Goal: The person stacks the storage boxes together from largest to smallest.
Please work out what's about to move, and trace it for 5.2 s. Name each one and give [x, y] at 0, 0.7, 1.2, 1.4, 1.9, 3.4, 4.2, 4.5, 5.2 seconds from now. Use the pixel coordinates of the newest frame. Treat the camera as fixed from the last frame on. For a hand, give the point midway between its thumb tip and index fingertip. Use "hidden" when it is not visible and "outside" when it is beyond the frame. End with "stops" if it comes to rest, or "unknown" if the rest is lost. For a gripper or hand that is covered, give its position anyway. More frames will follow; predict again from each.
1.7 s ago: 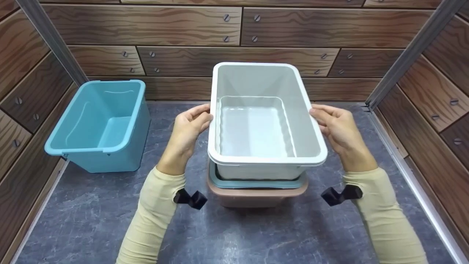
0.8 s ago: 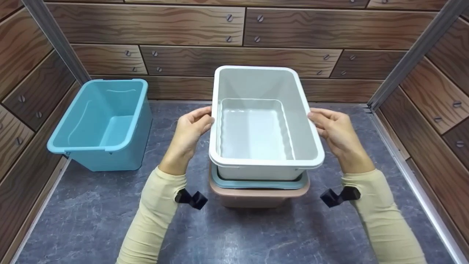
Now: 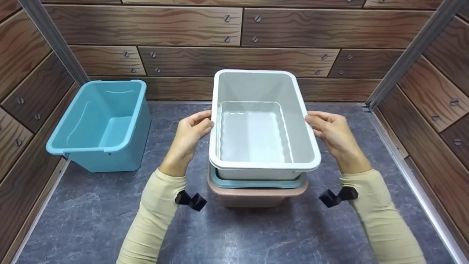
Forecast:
white plastic storage box: [261, 123] [260, 125] [258, 126] [259, 127] [258, 127] [258, 131] [257, 133] stops
left hand: [220, 121] [220, 124] [220, 125] [220, 125] [220, 127] [220, 131] [219, 133] stops
right hand: [310, 119] [308, 122] [306, 123] [305, 123] [304, 124] [302, 129] [301, 131] stops

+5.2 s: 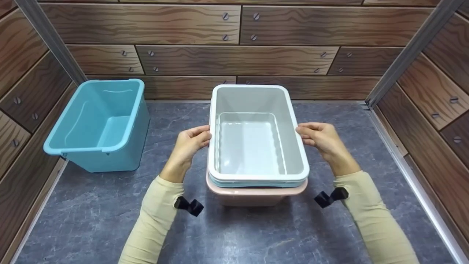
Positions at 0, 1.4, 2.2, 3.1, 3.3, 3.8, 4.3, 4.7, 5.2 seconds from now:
left hand: [218, 134] [196, 135] [168, 146] [141, 155] [134, 156] [125, 158] [119, 157] [116, 156] [120, 152]
right hand: [300, 131] [305, 131] [285, 139] [262, 155] [257, 157] [247, 159] [238, 163] [230, 168] [218, 177]

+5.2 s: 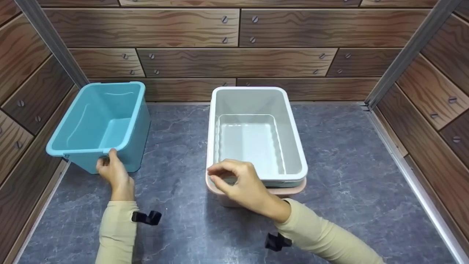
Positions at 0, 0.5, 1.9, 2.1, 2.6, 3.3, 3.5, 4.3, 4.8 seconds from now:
turquoise plastic storage box: [102, 127] [103, 127] [110, 129] [110, 129] [110, 129] [110, 129] [110, 129] [117, 130] [120, 131]
left hand: [121, 153] [118, 152] [119, 156] [116, 158] [98, 159] [93, 158] [91, 159] [103, 162] [96, 160]
right hand: [217, 177] [203, 189] [191, 208] stops

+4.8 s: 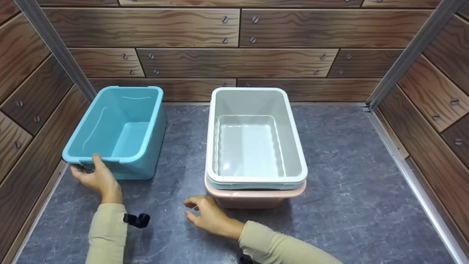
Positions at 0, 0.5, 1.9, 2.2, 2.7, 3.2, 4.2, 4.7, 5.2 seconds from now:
turquoise plastic storage box: [119, 132] [119, 132] [135, 135] [140, 136] [139, 136] [141, 136] [150, 138] [153, 139] [154, 139]
left hand: [95, 161] [95, 158] [113, 163] [114, 164] [106, 165] [109, 167] [118, 171] [120, 173] [123, 173]
right hand: [194, 210] [195, 209] [193, 204] [194, 203] [194, 205] [194, 206] [193, 182] [194, 167] [195, 166]

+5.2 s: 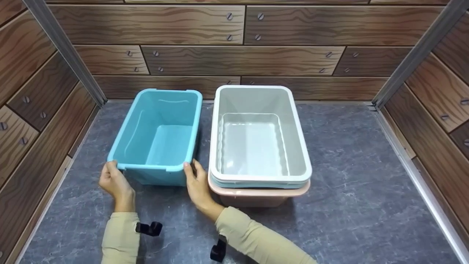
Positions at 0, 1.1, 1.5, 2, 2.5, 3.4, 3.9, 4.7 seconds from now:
left hand: [127, 170] [126, 155] [126, 154] [127, 154] [124, 153] [118, 152] [115, 152] [112, 152]
right hand: [198, 164] [203, 158] [203, 157] [203, 158] [202, 158] [199, 157] [198, 154] [198, 148]

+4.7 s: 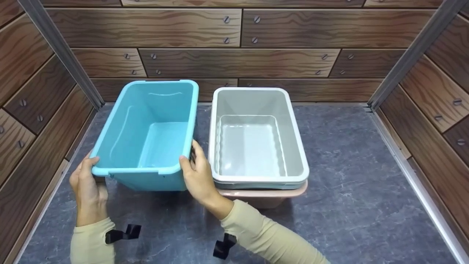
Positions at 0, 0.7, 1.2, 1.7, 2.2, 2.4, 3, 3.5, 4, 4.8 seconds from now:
turquoise plastic storage box: [150, 135] [152, 132] [152, 130] [152, 127] [152, 126] [152, 125] [151, 125] [151, 123] stops
left hand: [110, 155] [109, 152] [107, 149] [105, 145] [105, 145] [104, 145] [102, 143] [102, 141] [100, 139] [99, 137]
right hand: [196, 150] [202, 135] [202, 133] [203, 130] [205, 128] [205, 128] [206, 126] [207, 124] [208, 122] [210, 121]

